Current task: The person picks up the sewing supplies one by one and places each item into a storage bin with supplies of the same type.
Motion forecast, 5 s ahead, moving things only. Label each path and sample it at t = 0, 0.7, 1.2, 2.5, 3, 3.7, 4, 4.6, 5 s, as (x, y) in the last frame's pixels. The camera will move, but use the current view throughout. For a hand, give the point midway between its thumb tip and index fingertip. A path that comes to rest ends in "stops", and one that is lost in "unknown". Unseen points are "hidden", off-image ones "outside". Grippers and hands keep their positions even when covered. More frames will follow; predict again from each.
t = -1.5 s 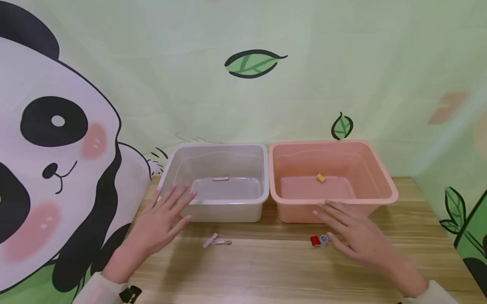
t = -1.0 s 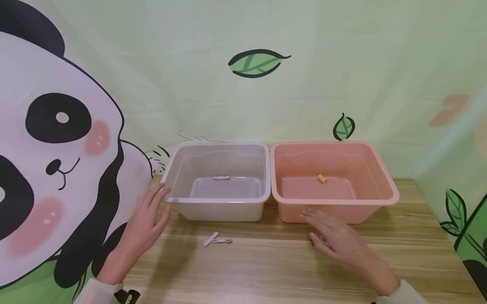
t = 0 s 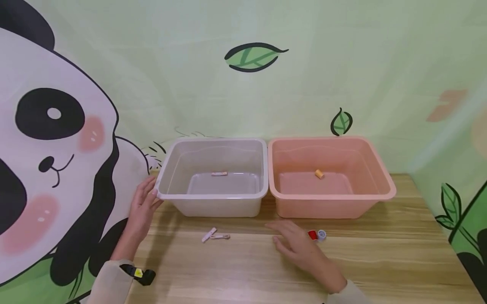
small pink thread skein with white label: (220, 236) (220, 236) (220, 236) (220, 236) (222, 234) (232, 227) (237, 226) (235, 224) (230, 219)
right hand: (264, 226) (243, 232) (235, 233) (224, 230) (226, 227) (235, 222) (238, 220) (239, 218) (236, 216)

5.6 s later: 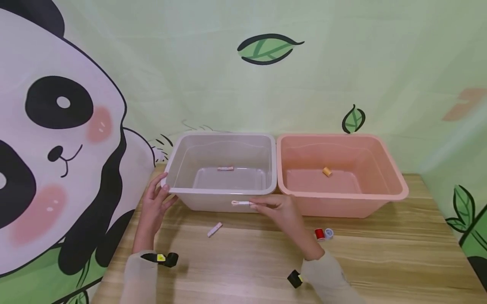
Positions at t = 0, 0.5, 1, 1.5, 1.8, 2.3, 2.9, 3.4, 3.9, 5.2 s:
small pink thread skein with white label: (242, 203) (248, 192) (250, 182) (246, 170) (244, 166) (239, 155) (237, 140) (238, 131) (231, 122) (252, 181)
right hand: (247, 200) (253, 190) (257, 182) (252, 172) (251, 168) (246, 158) (243, 143) (243, 133) (234, 123) (239, 131)

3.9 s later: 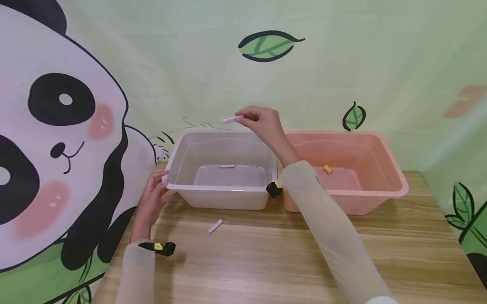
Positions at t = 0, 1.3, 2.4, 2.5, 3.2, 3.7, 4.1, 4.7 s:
small pink thread skein with white label: (231, 119) (253, 178) stops
right hand: (234, 120) (240, 129) (225, 177) (224, 182) (223, 218) (222, 217) (220, 214) (220, 219)

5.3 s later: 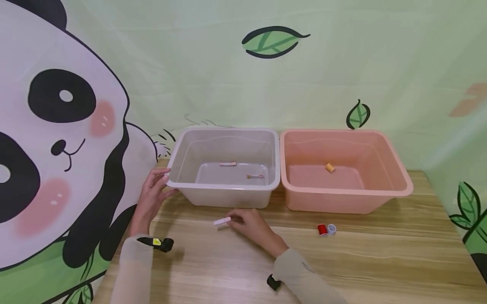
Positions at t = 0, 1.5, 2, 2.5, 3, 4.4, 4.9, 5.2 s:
small pink thread skein with white label: (222, 221) (230, 199) (235, 186) (237, 174) (237, 157) (235, 114) (234, 125) (241, 127)
right hand: (225, 215) (235, 196) (240, 185) (242, 173) (242, 158) (238, 117) (236, 126) (237, 129)

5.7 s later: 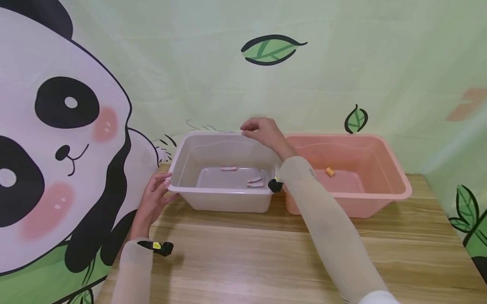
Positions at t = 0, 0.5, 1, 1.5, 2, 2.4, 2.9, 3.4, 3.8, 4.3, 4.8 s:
right hand: (240, 133) (247, 142) (267, 161) (291, 196) (314, 214) (324, 220) (326, 224) (326, 224) (321, 225) (322, 222) (323, 219)

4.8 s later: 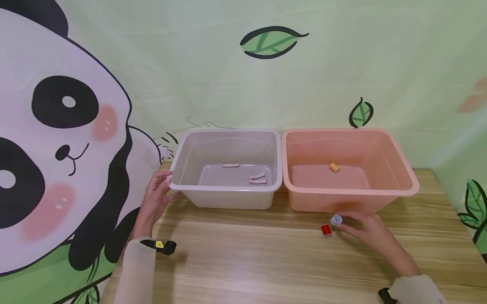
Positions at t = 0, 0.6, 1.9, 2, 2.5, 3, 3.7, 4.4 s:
light blue thread spool: (336, 221) (333, 217) (336, 191) (338, 187) (340, 171) (340, 154) (342, 142) (325, 170)
right hand: (327, 216) (325, 212) (327, 190) (328, 186) (331, 172) (330, 157) (331, 144) (328, 144)

